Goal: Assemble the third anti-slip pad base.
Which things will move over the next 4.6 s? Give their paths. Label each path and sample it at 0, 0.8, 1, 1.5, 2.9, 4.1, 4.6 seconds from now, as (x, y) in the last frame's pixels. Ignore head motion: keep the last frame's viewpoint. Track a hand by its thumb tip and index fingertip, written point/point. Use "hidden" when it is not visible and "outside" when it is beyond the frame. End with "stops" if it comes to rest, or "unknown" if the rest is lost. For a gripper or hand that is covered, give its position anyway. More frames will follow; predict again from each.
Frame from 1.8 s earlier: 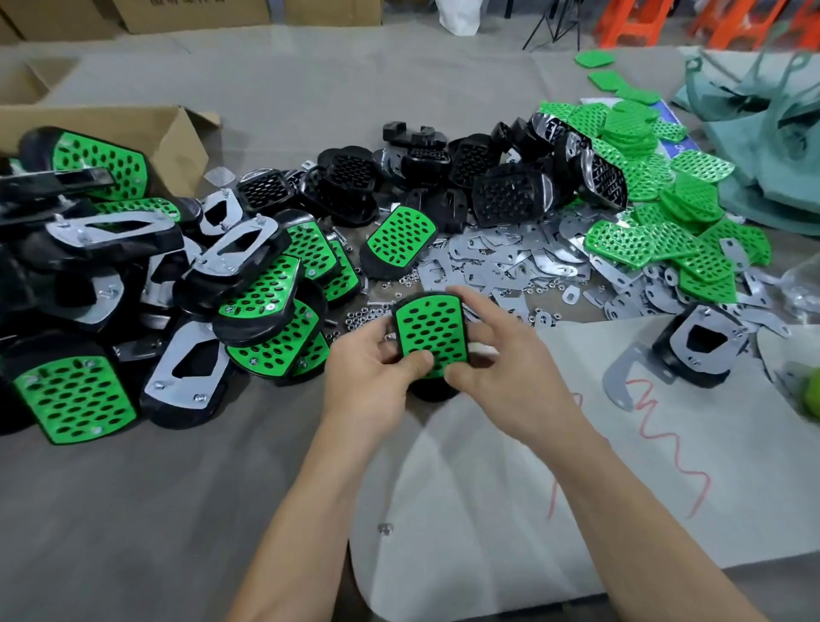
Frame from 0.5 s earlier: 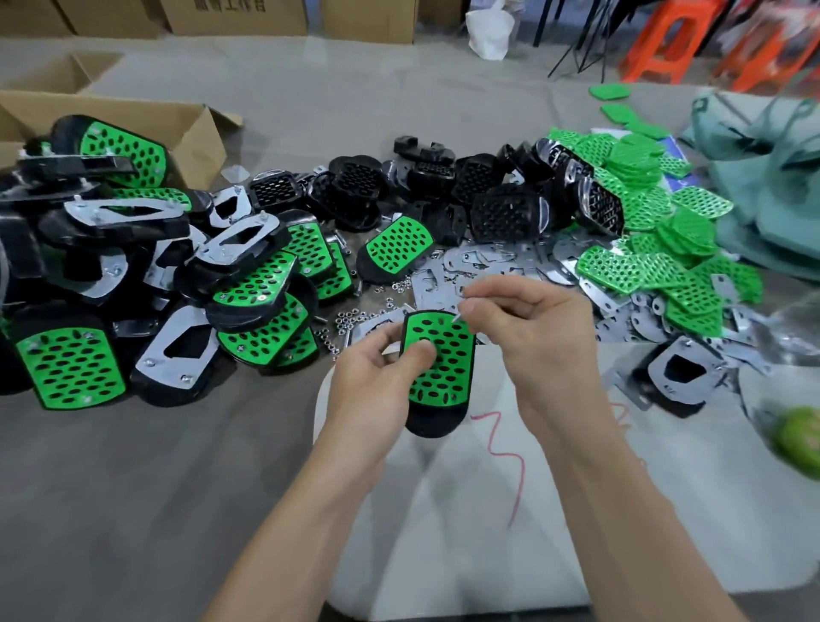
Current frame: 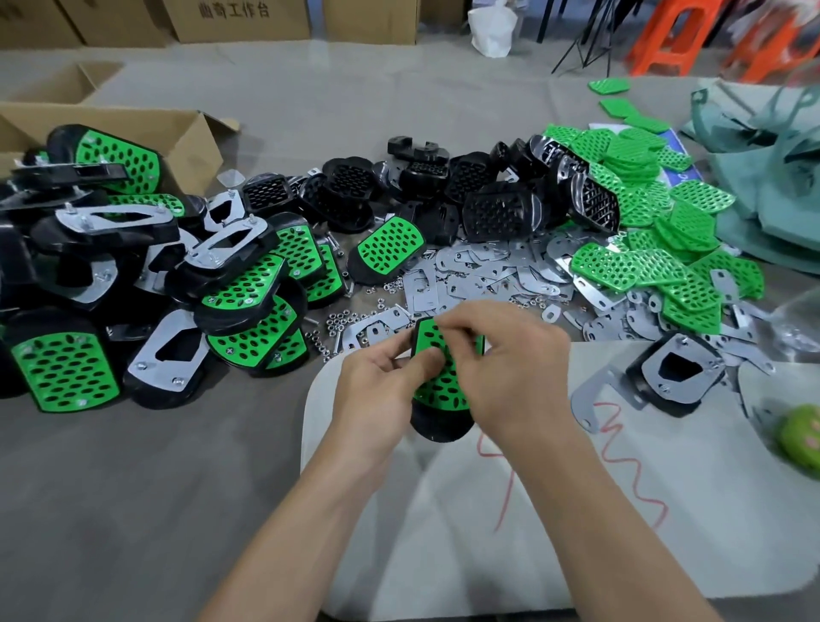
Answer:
black pad base with green perforated insert: (443, 380) (426, 337) (418, 361) (422, 380) (351, 364) (390, 356) (409, 360)
small silver screw: hidden hidden hidden hidden (343, 322) (389, 313) (405, 315)
small silver screw: hidden hidden hidden hidden (351, 297) hidden (428, 375)
left hand: (441, 353)/(451, 330) (429, 336)/(433, 322) (423, 352)/(436, 322) (421, 365)/(439, 327) (333, 403)/(347, 341) (379, 406)/(388, 332) (395, 410)/(400, 332)
right hand: (454, 321)/(442, 323) (457, 315)/(445, 316) (433, 345)/(446, 331) (436, 350)/(419, 328) (385, 302)/(365, 299) (427, 379)/(416, 356) (428, 376)/(429, 367)

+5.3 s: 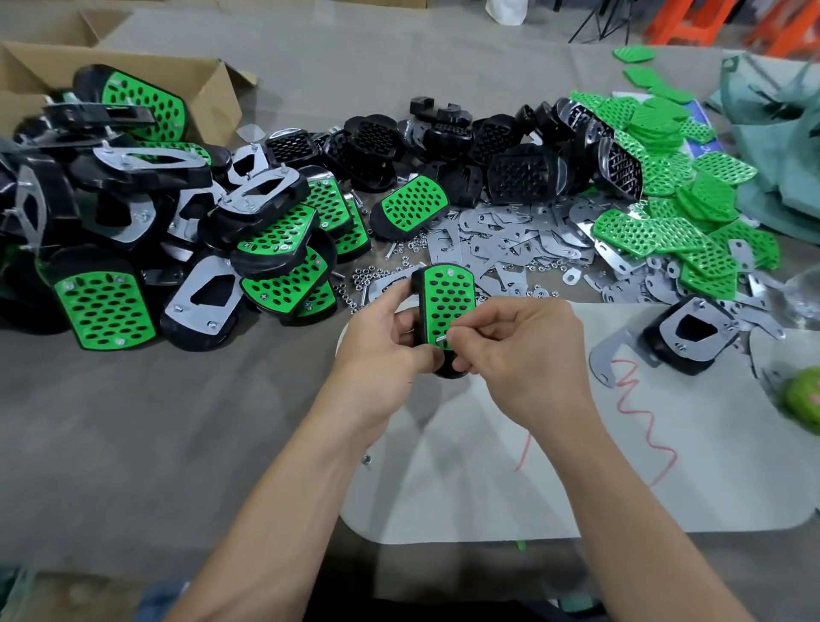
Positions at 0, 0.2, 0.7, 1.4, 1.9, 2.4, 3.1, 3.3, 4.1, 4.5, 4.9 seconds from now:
black pad base with green perforated insert: (446, 315) (445, 314) (478, 306) (369, 310) (373, 299) (428, 306) (437, 309) (438, 308) (452, 305) (465, 306) (489, 329)
small silver screw: (450, 273) (455, 274) (492, 267) (364, 267) (366, 258) (425, 263) (437, 265) (441, 265) (458, 259) (482, 269) hidden
left hand: (434, 367)/(444, 289) (432, 362)/(451, 286) (430, 363)/(472, 266) (363, 345)/(358, 283) (368, 331)/(357, 276) (418, 338)/(413, 279) (431, 344)/(433, 280) (435, 341)/(431, 276) (431, 337)/(434, 269) (434, 339)/(446, 265) (439, 336)/(486, 332)
right hand: (457, 334)/(451, 335) (438, 352)/(443, 351) (441, 340)/(444, 316) (412, 249)/(386, 256) (427, 232)/(414, 227) (475, 333)/(471, 328) (469, 337)/(465, 334) (477, 336)/(476, 333) (468, 327)/(466, 298) (474, 334)/(469, 310) (524, 287)/(478, 294)

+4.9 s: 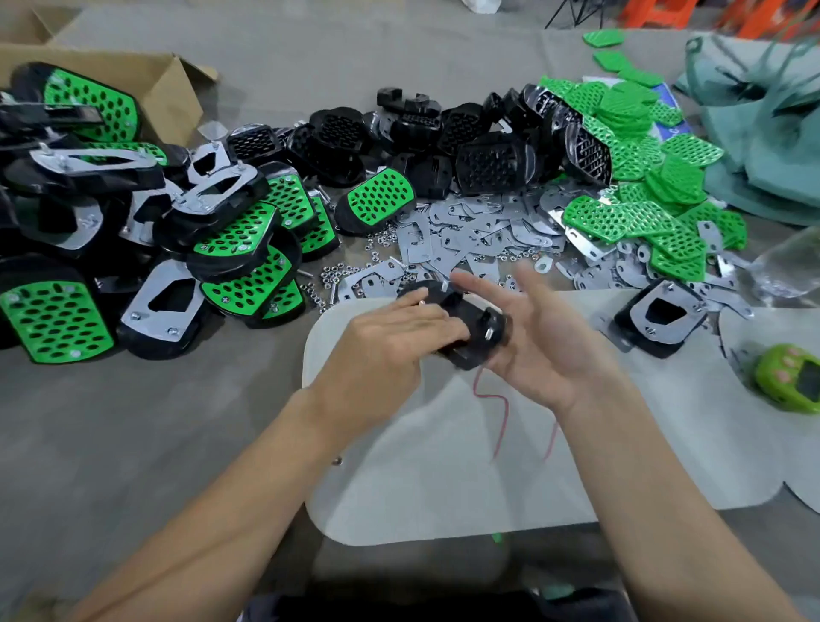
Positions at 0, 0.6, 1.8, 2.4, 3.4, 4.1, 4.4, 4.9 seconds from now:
black pad base with green perforated insert: (459, 322) (459, 319) (477, 357) (482, 359) (480, 349) stops
left hand: (408, 331)/(456, 325) (431, 336)/(430, 293) (480, 381)/(466, 302) (486, 389)/(470, 304) (481, 374)/(472, 301) (457, 291)/(460, 305) (455, 289)/(469, 295) (451, 294)/(464, 303)
right hand: (491, 277)/(447, 287) (473, 325)/(468, 287) (516, 354)/(489, 318) (458, 273)/(470, 256) (503, 257)/(491, 221) (528, 260)/(500, 240) (546, 247)/(514, 227) (567, 260)/(559, 240)

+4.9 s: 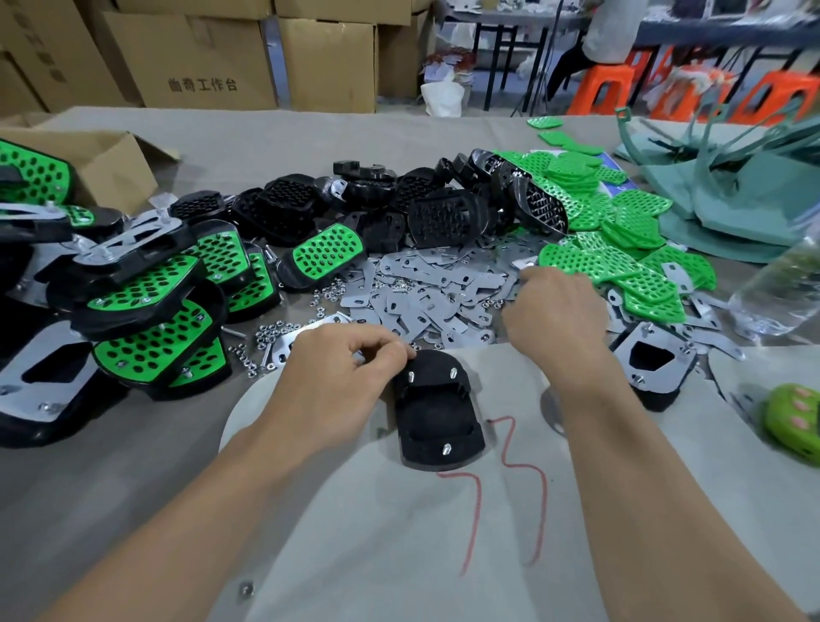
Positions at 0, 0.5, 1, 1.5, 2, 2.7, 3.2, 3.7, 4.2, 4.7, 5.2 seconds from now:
curved flat metal bracket: hidden hidden (485, 320) (465, 285) (441, 339) (454, 399) (453, 401) (451, 412) (459, 412) (459, 405) (458, 404)
left hand: (398, 345)/(414, 354) (394, 344)/(412, 350) (396, 348)/(412, 357) (398, 333)/(405, 298) (395, 329)/(398, 317) (403, 388)/(421, 358) (408, 373)/(412, 351) (414, 372)/(426, 359) (415, 370)/(427, 360) (426, 399)/(431, 362) (451, 439)/(434, 364)
right hand: (531, 306)/(521, 286) (547, 306)/(524, 263) (507, 314)/(489, 311) (455, 266)/(460, 270) (460, 336)/(449, 322) (474, 436)/(451, 413) (495, 473)/(438, 416) (445, 473)/(430, 409) (459, 464)/(445, 425) (463, 454)/(450, 415) (459, 457)/(445, 417)

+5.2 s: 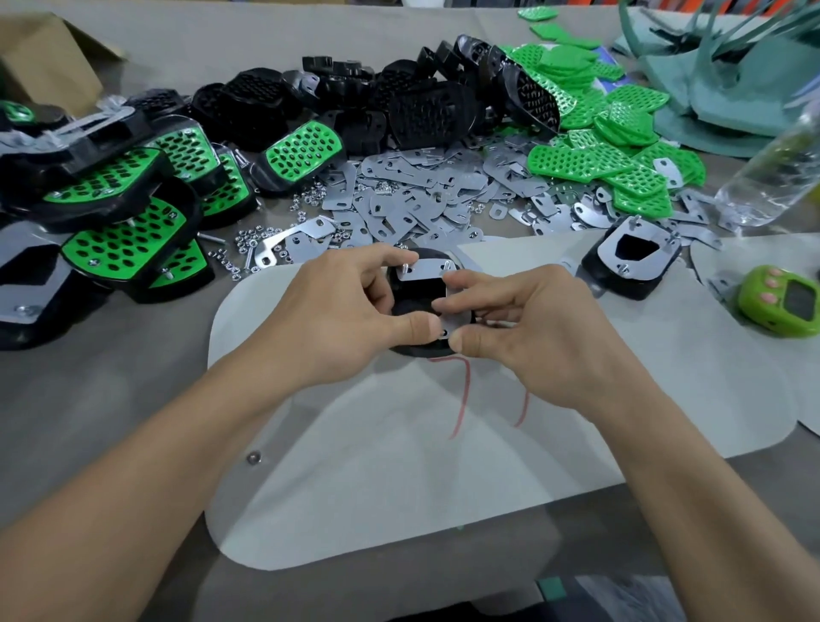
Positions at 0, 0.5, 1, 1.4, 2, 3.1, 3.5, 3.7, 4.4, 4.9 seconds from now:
black pad base with green perforated insert: (427, 304) (426, 303) (426, 300) (429, 289) (426, 290) (427, 288) (424, 288) (425, 288) (416, 290) (397, 293)
curved flat metal bracket: (447, 292) (446, 290) (447, 288) (448, 282) (445, 281) (446, 284) (443, 283) (443, 280) (427, 283) (419, 287)
small silver screw: (443, 333) (441, 332) (439, 328) (433, 321) (432, 322) (430, 325) (439, 320) (437, 319) (425, 324) (401, 328)
small silver screw: (409, 269) (409, 268) (409, 264) (415, 256) (415, 253) (412, 256) hidden hidden hidden (375, 259)
small silver screw: (445, 268) (445, 267) (446, 263) (451, 258) (449, 257) (451, 253) (434, 248) (433, 248) (411, 252) (412, 254)
left hand: (441, 323)/(423, 257) (431, 318)/(421, 257) (431, 330)/(425, 252) (436, 336)/(420, 314) (433, 333)/(433, 326) (425, 292)/(433, 236) (405, 247)/(412, 231) (403, 250)/(412, 228) (401, 270)/(399, 239) (416, 265)/(396, 221)
right hand: (449, 342)/(435, 303) (443, 347)/(435, 301) (440, 341)/(435, 300) (437, 338)/(436, 301) (437, 334)/(437, 292) (431, 341)/(420, 288) (454, 327)/(438, 288) (449, 289)/(450, 273) (447, 298)/(447, 320) (422, 311)/(428, 326)

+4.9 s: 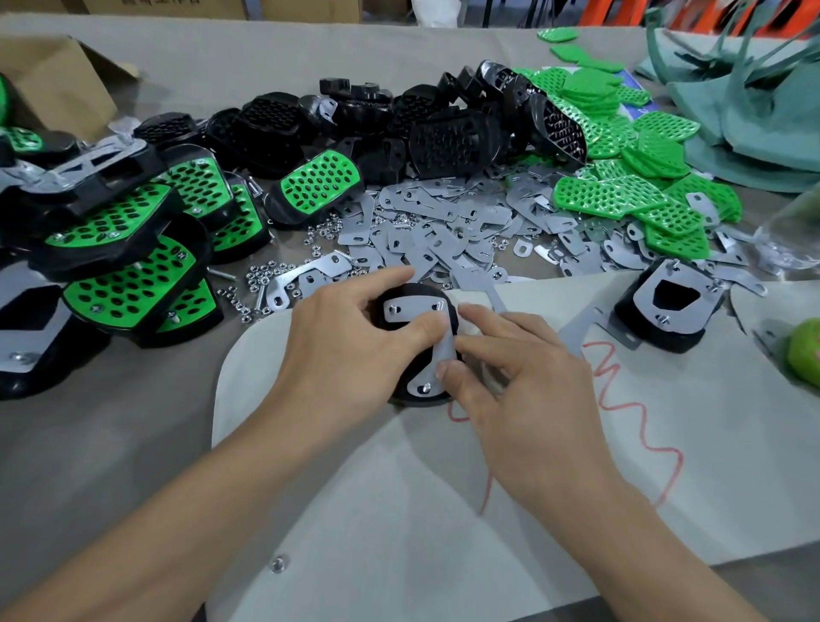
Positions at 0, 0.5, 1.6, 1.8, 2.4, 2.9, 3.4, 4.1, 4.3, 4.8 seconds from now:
black pad base with green perforated insert: (419, 346) (417, 346) (414, 349) (425, 350) (430, 351) (432, 354) (437, 357) (440, 359) (439, 360) (443, 331)
curved flat metal bracket: (442, 339) (441, 339) (439, 339) (450, 339) (456, 336) (456, 335) (462, 336) (466, 334) (465, 336) (437, 305)
small silver screw: (424, 389) (425, 388) (421, 391) (439, 395) (447, 393) (450, 394) (459, 397) (457, 404) (454, 404) hidden
small silver screw: (396, 309) (396, 311) (405, 314) (407, 315) (414, 315) (415, 318) (420, 322) (427, 319) (423, 323) (428, 336)
small silver screw: (437, 307) (436, 307) (439, 311) (450, 313) (455, 312) (455, 313) (459, 314) (466, 319) (464, 319) (432, 296)
left hand: (441, 317)/(418, 265) (369, 308)/(412, 282) (396, 303)/(416, 287) (425, 339)/(433, 294) (413, 347)/(426, 291) (420, 351)/(428, 297) (418, 333)/(429, 296) (422, 320)/(444, 291) (424, 326)/(441, 278) (406, 295)/(422, 273)
right hand: (446, 365)/(451, 381) (440, 367)/(435, 329) (424, 347)/(457, 344) (448, 345)/(479, 367) (457, 338)/(486, 366) (461, 336)/(483, 363) (464, 342)/(497, 361) (464, 335)/(475, 327) (459, 337)/(471, 324) (467, 304)/(424, 288)

